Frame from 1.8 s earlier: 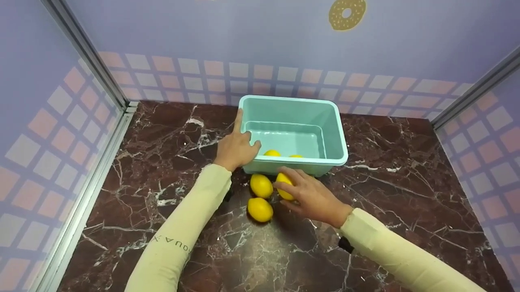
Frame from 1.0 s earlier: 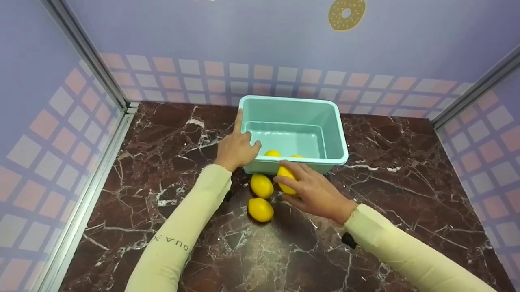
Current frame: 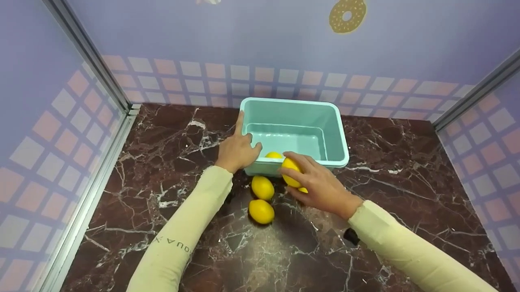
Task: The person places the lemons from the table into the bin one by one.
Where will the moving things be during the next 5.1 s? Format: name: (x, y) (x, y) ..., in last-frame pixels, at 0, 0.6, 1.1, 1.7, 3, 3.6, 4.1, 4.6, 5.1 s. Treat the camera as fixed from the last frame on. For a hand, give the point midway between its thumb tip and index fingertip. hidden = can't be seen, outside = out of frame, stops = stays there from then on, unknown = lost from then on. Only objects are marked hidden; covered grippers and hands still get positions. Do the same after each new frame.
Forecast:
yellow lemon: (292, 172) (293, 168) (297, 161) (299, 158) (301, 152) (301, 149) (301, 146) stops
right hand: (280, 176) (282, 172) (284, 165) (287, 162) (288, 155) (288, 151) (287, 149) (286, 146) (286, 144)

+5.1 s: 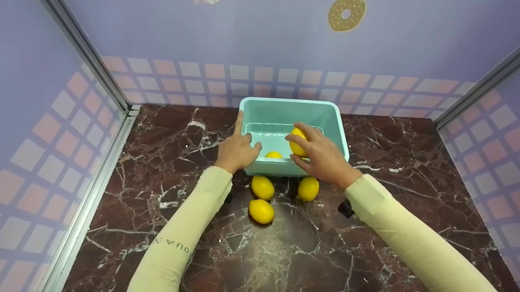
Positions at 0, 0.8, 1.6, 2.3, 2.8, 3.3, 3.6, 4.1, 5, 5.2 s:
yellow lemon: (299, 142) (296, 141) (295, 138) (294, 133) (294, 132) (293, 131) (281, 146) (259, 141) stops
right hand: (285, 144) (284, 142) (283, 139) (282, 134) (282, 133) (282, 131) (282, 130) (284, 131) (285, 135) (283, 138)

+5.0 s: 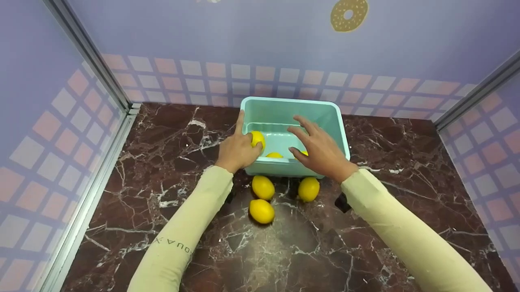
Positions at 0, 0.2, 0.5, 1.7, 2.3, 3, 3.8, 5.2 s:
right hand: (286, 135) (284, 138) (285, 140) (289, 151) (293, 156) (296, 158) (302, 167) (303, 182)

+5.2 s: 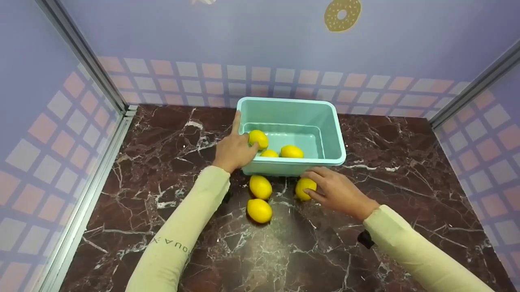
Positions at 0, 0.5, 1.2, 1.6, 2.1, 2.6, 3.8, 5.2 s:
yellow lemon: (305, 189) (306, 188) (306, 189) (305, 189) (307, 193) (308, 198) stops
right hand: (300, 181) (301, 184) (302, 187) (302, 187) (302, 190) (301, 198) stops

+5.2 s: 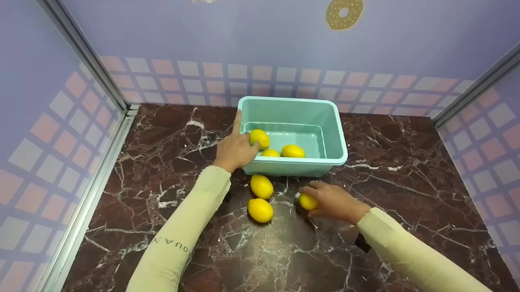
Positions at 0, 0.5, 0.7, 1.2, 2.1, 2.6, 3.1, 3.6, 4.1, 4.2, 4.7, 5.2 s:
yellow lemon: (309, 200) (307, 199) (307, 199) (305, 198) (304, 195) (306, 191) (308, 185) (312, 178) (314, 169) (315, 167) (316, 163) (315, 157)
right hand: (302, 200) (300, 200) (299, 200) (297, 199) (296, 196) (297, 191) (297, 185) (300, 177) (303, 169) (303, 168) (304, 162) (303, 155)

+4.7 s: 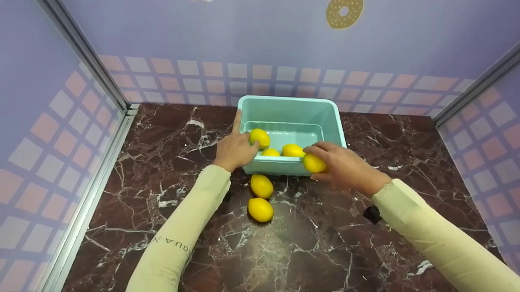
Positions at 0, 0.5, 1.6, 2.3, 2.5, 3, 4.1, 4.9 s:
yellow lemon: (315, 162) (314, 156) (316, 150) (302, 156) stops
right hand: (304, 162) (302, 154) (310, 140) (309, 143) (306, 145) (300, 151) (283, 170) (275, 181)

